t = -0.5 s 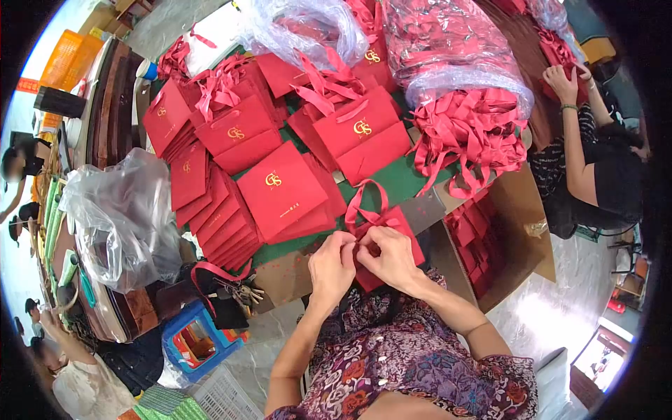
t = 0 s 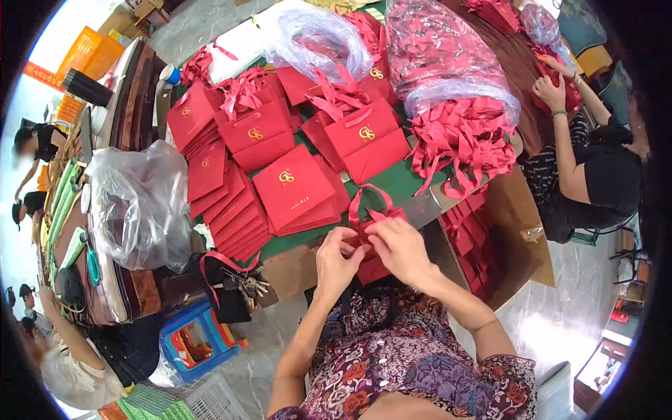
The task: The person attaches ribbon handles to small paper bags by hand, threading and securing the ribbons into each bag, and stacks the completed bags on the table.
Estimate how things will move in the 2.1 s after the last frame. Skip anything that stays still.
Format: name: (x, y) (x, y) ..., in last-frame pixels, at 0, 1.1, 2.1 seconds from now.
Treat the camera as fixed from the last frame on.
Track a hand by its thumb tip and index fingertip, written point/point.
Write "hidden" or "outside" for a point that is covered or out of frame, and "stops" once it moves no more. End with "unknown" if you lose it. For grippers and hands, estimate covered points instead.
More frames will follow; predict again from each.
small red paper bag with ribbon handles: (378, 252) (382, 259) (388, 241)
left hand: (360, 244)/(355, 235) (364, 226)/(360, 228) (366, 239)/(356, 217)
right hand: (373, 239)/(374, 231) (378, 219)/(383, 211) (401, 150)/(398, 150)

